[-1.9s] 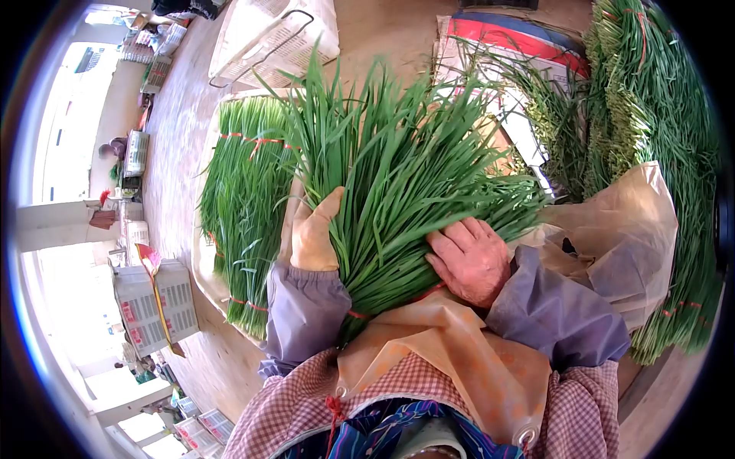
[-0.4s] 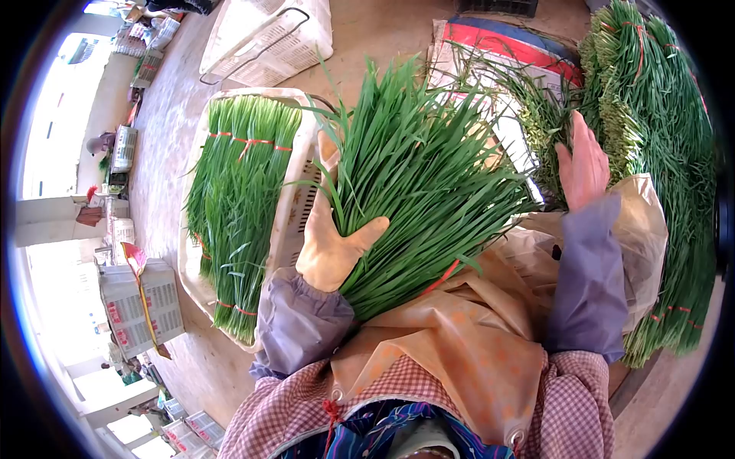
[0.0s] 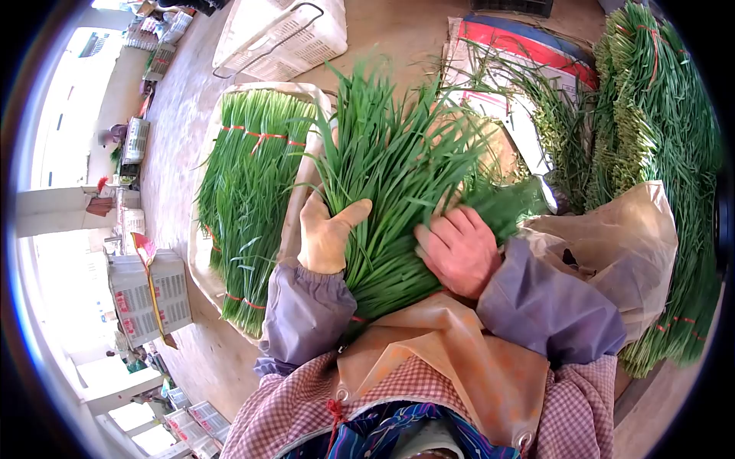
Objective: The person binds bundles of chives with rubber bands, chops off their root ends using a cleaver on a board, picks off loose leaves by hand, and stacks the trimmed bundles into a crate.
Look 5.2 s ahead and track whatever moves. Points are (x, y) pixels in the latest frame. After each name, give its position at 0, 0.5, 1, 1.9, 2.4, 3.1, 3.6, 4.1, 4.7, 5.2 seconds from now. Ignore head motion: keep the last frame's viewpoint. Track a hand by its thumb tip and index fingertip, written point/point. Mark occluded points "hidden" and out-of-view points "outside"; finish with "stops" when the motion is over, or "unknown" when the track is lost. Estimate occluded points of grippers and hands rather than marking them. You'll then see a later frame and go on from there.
bundle of green chives with red band: (396, 207) (397, 209) (396, 210) (408, 220) (386, 217) (386, 217) (394, 217) (396, 213) (415, 222) (417, 233)
left hand: (368, 202)/(360, 173) (360, 205)/(356, 175) (371, 205)/(361, 176) (368, 208)/(353, 173) (353, 206)/(345, 173) (343, 206)/(342, 178) (335, 204)/(325, 181) (344, 205)/(335, 180) (346, 272)/(306, 201) (380, 326)/(366, 256)
right hand: (421, 250)/(419, 230) (463, 215)/(458, 196) (425, 168)/(434, 162) (432, 297)/(438, 262) (414, 285)/(422, 236) (409, 275)/(407, 230) (424, 298)/(429, 261) (421, 295)/(417, 227) (425, 296)/(434, 228) (485, 260)/(494, 196)

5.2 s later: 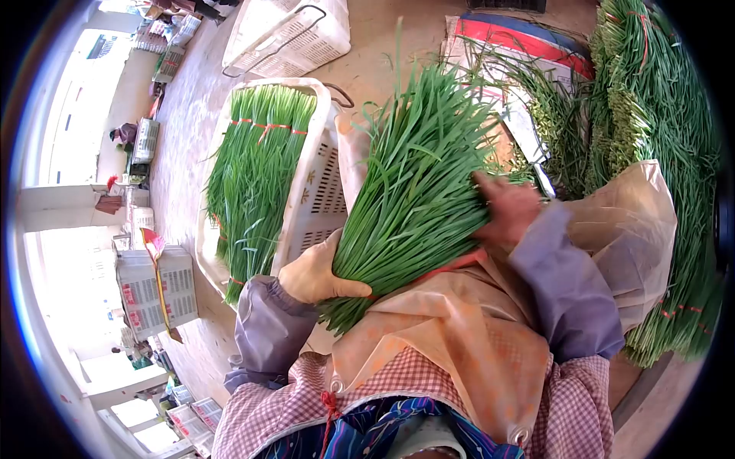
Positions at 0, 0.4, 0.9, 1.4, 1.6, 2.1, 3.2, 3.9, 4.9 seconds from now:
bundle of green chives with red band: (408, 207) (406, 202) (407, 200) (406, 199) (405, 202) (410, 198) (431, 169) (424, 174) (408, 172)
left hand: (370, 295)/(359, 229) (368, 293)/(358, 228) (363, 292)/(353, 226) (369, 291)/(357, 227) (370, 292)/(357, 229) (369, 291)/(357, 226) (367, 238)/(370, 180) (369, 237)/(389, 186) (371, 235)/(404, 199)
right hand: (477, 236)/(484, 174) (434, 192)/(438, 180) (557, 133)/(552, 126) (403, 198)/(424, 190) (444, 166)/(459, 174) (537, 142)/(537, 135) (562, 147)/(554, 136) (489, 183)/(487, 174) (457, 181)/(453, 169)

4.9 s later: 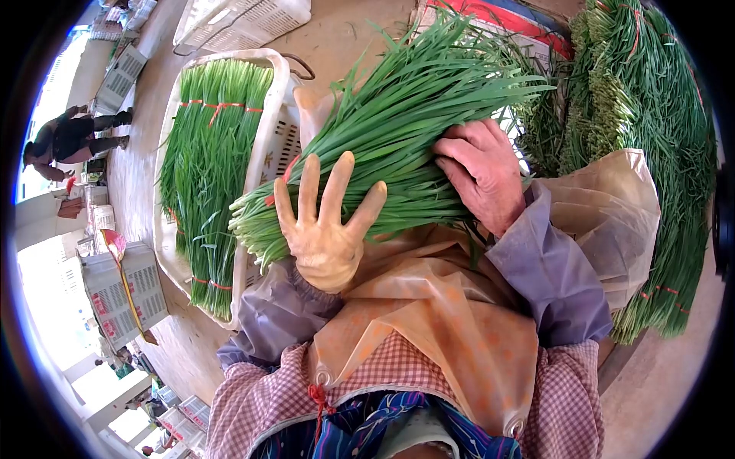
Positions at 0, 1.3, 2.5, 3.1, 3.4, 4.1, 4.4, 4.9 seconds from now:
bundle of green chives with red band: (385, 155) (379, 157) (399, 154) (394, 145) (405, 157) (403, 140) (393, 140) (394, 139)
left hand: (342, 228)/(381, 186) (364, 216)/(389, 192) (351, 237)/(376, 172) (369, 171)/(369, 82) (384, 133)/(339, 52) (384, 130)/(349, 73) (372, 117)/(350, 76) (362, 111)/(357, 76)
right hand: (441, 164)/(439, 152) (425, 184)/(431, 174) (538, 170)/(542, 156) (427, 214)/(416, 174) (527, 158)/(521, 144) (532, 137)/(528, 129) (417, 167)/(410, 136) (402, 200)/(396, 161)

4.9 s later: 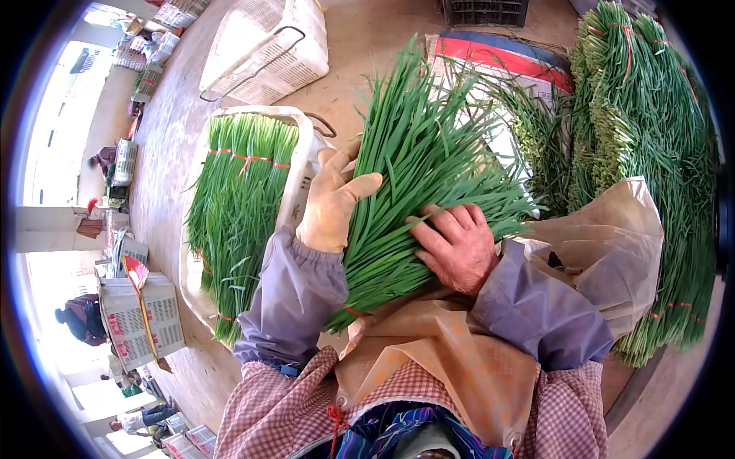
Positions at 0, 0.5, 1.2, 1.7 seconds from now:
bundle of green chives with red band: (408, 201) (418, 216) (435, 218) (432, 223)
left hand: (380, 179)/(375, 144) (366, 252)/(331, 197) (406, 279)/(381, 204) (406, 277)/(381, 206)
right hand: (417, 253)/(410, 220) (432, 222)/(434, 206) (504, 190)/(499, 178) (462, 189)/(460, 195)

